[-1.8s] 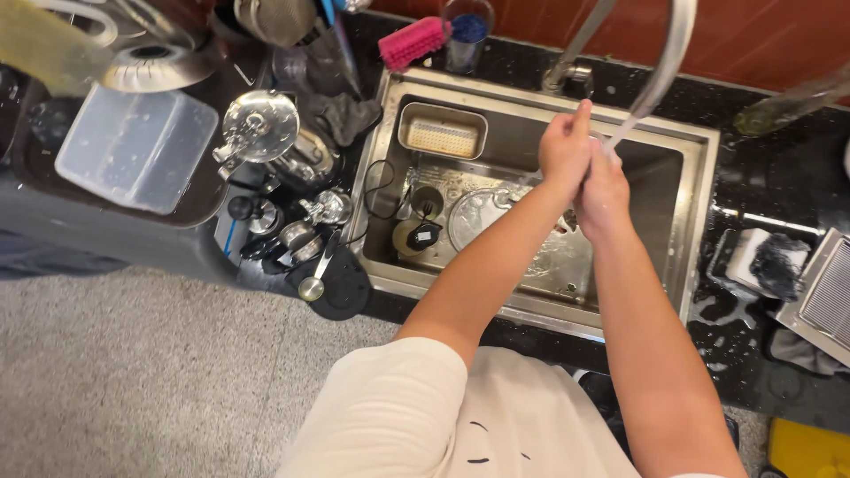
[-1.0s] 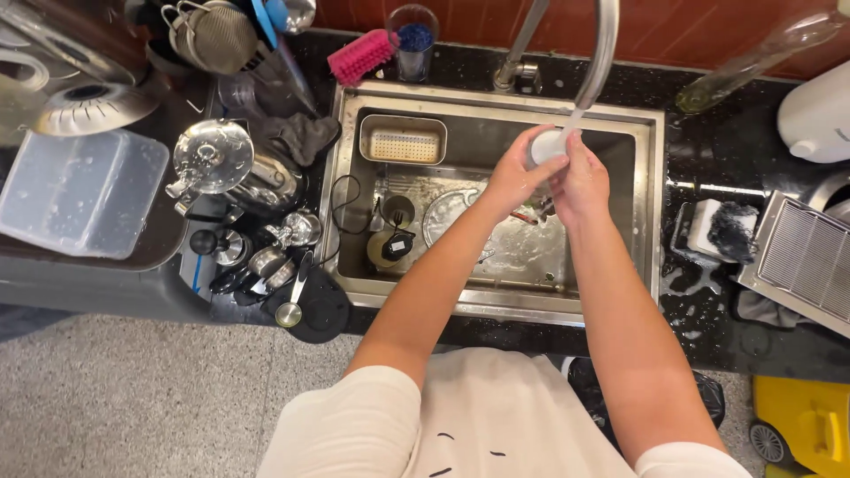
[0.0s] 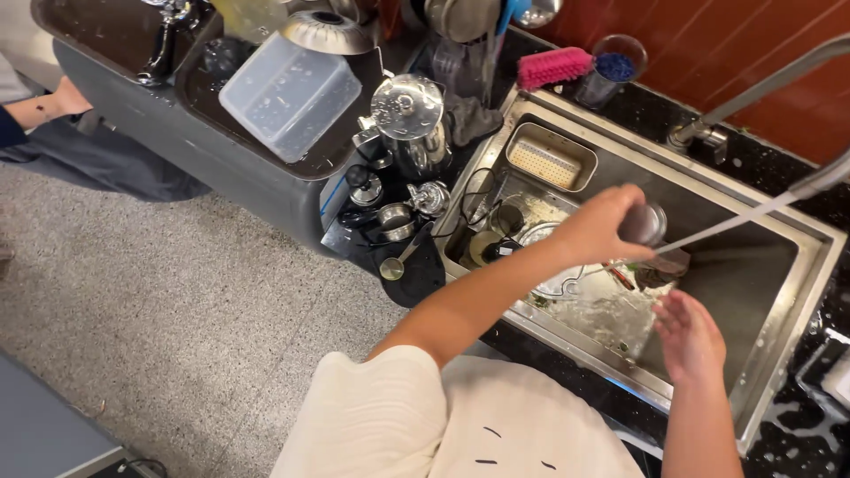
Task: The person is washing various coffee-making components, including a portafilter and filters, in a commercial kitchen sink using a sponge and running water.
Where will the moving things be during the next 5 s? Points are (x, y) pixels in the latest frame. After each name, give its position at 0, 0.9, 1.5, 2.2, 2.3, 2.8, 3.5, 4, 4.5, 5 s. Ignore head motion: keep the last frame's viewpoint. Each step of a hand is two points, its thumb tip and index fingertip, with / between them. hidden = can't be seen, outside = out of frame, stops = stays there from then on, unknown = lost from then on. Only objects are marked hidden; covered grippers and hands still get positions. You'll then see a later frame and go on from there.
small metal filter basket: (643, 223) (186, 83) (214, 87) stops
round notched metal plate: (550, 259) (550, 259) (550, 259) (550, 259) (550, 259) (550, 259) (548, 263) (600, 282) (611, 301) (618, 309)
left hand: (650, 257)/(640, 204) (213, 92)/(167, 81) (163, 101)/(157, 101) (412, 256)/(390, 233) (428, 252)/(408, 224) (580, 314)/(586, 296) (565, 299)/(561, 296) (592, 296)/(589, 275) (617, 295)/(596, 288) (587, 301)/(579, 296)
right hand: (687, 300)/(675, 295) (632, 305)/(623, 305) (616, 309)/(609, 308) (616, 317)/(608, 315) (617, 325)/(609, 321) (686, 360)/(684, 358) (713, 359)/(710, 355) (701, 364)/(695, 360) (668, 365)/(664, 363) (661, 331)/(667, 321)

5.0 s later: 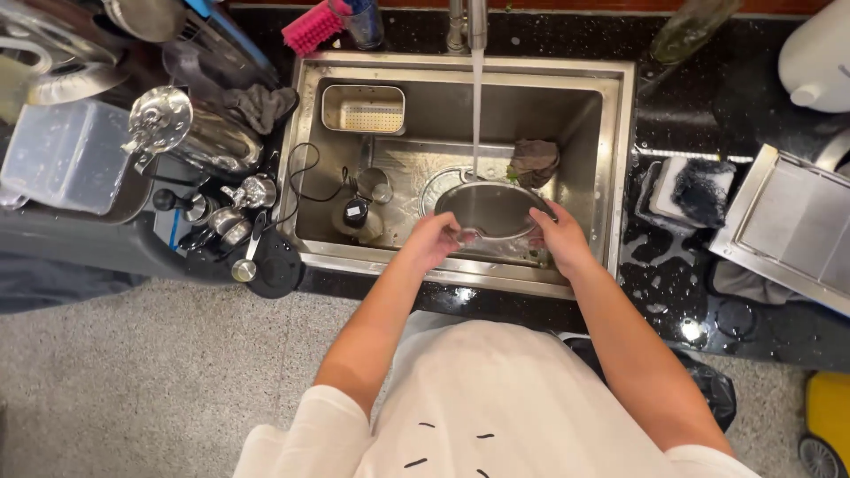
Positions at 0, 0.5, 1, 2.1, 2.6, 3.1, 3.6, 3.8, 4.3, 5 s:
round notched metal plate: (493, 211) (425, 184) (429, 190) (419, 212) (423, 216) (433, 219) (420, 204) (412, 205) (399, 197) (394, 198)
black scouring pad: (701, 190) (701, 190) (713, 200) (732, 199) (738, 189) (663, 196) (396, 217) (429, 165) (430, 182) (429, 169)
left hand: (456, 216)/(453, 215) (432, 217)/(411, 178) (413, 203)/(405, 184) (402, 226)/(394, 205) (403, 230)/(394, 208) (403, 216)/(406, 205) (375, 202)/(393, 194) (373, 203)/(391, 195) (352, 200)/(373, 193) (346, 197)/(366, 193)
right hand: (532, 213)/(546, 202) (594, 210)/(603, 194) (692, 217)/(717, 199) (693, 213)/(727, 202) (701, 190)/(742, 182) (629, 194)/(662, 193) (399, 230)/(392, 201) (422, 194)/(423, 161) (427, 207)/(420, 177) (426, 174)/(429, 152)

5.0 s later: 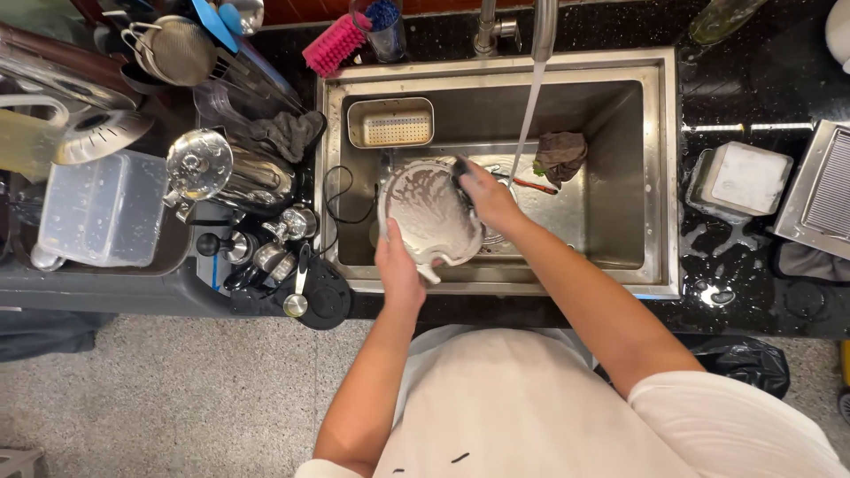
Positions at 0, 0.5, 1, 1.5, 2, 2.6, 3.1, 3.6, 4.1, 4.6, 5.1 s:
round notched metal plate: (432, 215) (431, 187) (501, 173) (527, 144) (499, 130) (497, 144) (571, 137) (541, 144) (522, 154) (537, 150) (538, 143)
black scouring pad: (462, 179) (481, 213) (799, 174) (736, 175) (772, 188) stops
left hand: (389, 223)/(405, 215) (393, 209)/(397, 203) (469, 178)/(463, 178) (475, 145)/(473, 160) (465, 124)/(460, 147) (467, 133)/(466, 138) (473, 111)/(522, 119) (521, 141)/(495, 122) (472, 143)/(500, 146) (471, 140)/(493, 147) (482, 113)/(495, 116)
right hand: (461, 185)/(458, 161) (475, 208)/(450, 203) (778, 174)/(811, 169) (706, 170)/(741, 152) (554, 151)/(571, 123) (546, 148)/(537, 145) (633, 143)/(630, 137) (576, 141)/(580, 127) (524, 163)/(536, 125) (594, 129)/(594, 118) (595, 144)/(599, 129)

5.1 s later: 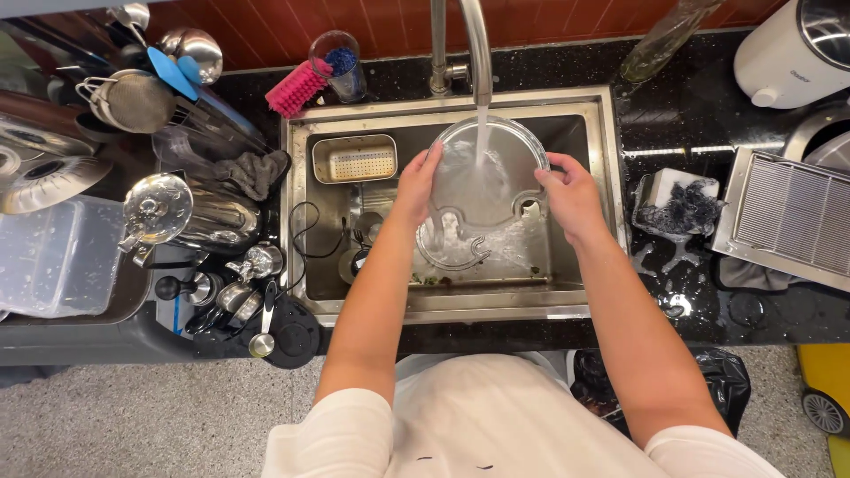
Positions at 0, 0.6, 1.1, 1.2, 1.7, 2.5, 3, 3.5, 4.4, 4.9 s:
round notched metal plate: (487, 173) (441, 187) (468, 210) (479, 211) (519, 189) (460, 200) (475, 207) (506, 201) (461, 190) (471, 211)
left hand: (435, 148)/(448, 149) (433, 140)/(425, 144) (427, 178)/(429, 178) (436, 180)/(441, 180) (472, 153)/(480, 149) (462, 139)/(460, 142) (447, 161)/(446, 160) (469, 159)/(470, 157) (457, 139)/(453, 132) (439, 168)/(435, 164)
right hand: (538, 172)/(541, 158) (489, 174)/(477, 182) (528, 192)/(512, 188) (540, 194)/(527, 186) (565, 194)/(569, 168) (494, 202)/(491, 191) (522, 205)/(522, 189) (557, 199)/(565, 174) (506, 196)/(504, 180) (538, 200)/(521, 192)

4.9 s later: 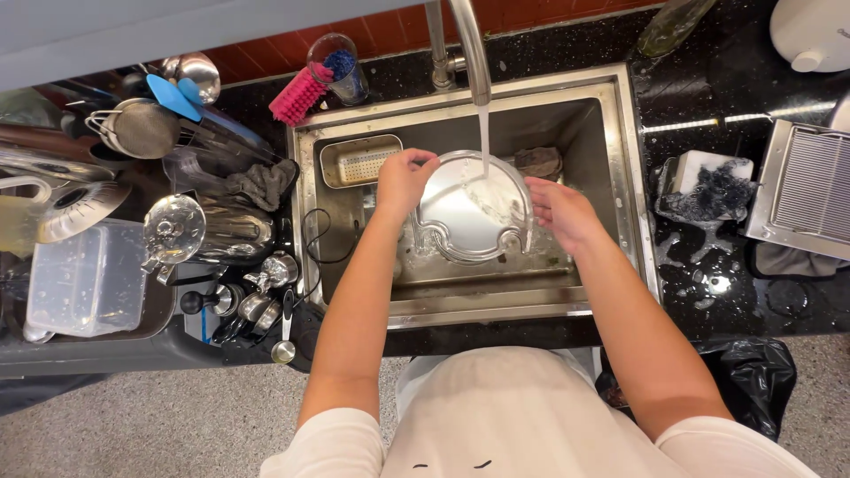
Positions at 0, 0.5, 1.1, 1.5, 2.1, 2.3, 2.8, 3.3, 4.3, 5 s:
round notched metal plate: (471, 204) (502, 200) (494, 173) (477, 202) (466, 219) (461, 231) (330, 246) (24, 306) outside (5, 252)
left hand: (436, 163)/(432, 159) (461, 163)/(461, 160) (462, 130)/(462, 123) (445, 194)/(431, 203) (463, 233)/(463, 223) (454, 239)/(454, 230) (297, 282)/(302, 269) (7, 352)/(4, 333) outside (127, 292)/(141, 282)
right hand: (540, 190)/(524, 182) (575, 180)/(561, 169) (537, 185)/(548, 164) (506, 232)/(497, 212) (478, 270)/(471, 219) (482, 269)/(475, 223) (511, 254)/(508, 227) (501, 252)/(503, 234) (518, 230)/(529, 227) (530, 236)/(543, 233)

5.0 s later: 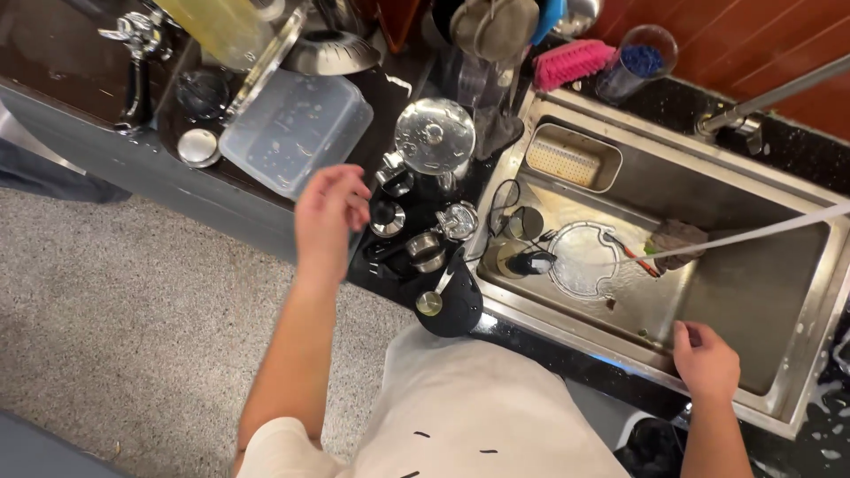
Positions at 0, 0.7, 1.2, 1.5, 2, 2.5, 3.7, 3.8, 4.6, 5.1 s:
round notched metal plate: (583, 259) (583, 259) (583, 259) (594, 262) (637, 277) (725, 292) (695, 304) (702, 303) (660, 260) (690, 261)
black scouring pad: outside outside outside outside outside outside (741, 317) (681, 299) (605, 288) (614, 261)
left hand: (350, 177)/(357, 172) (576, 301)/(559, 268) (549, 251)/(522, 246) (563, 257)/(514, 227) (593, 262)/(575, 249) (640, 279)/(649, 251) (605, 265)/(603, 257) (610, 270)/(610, 260) (565, 230)/(570, 233) (575, 230)/(580, 230)
right hand: (677, 326)/(685, 328) (728, 343)/(733, 339) outside outside outside outside (734, 324)/(737, 306) (676, 306)/(686, 280) (592, 307)/(602, 269) (602, 280)/(607, 241)

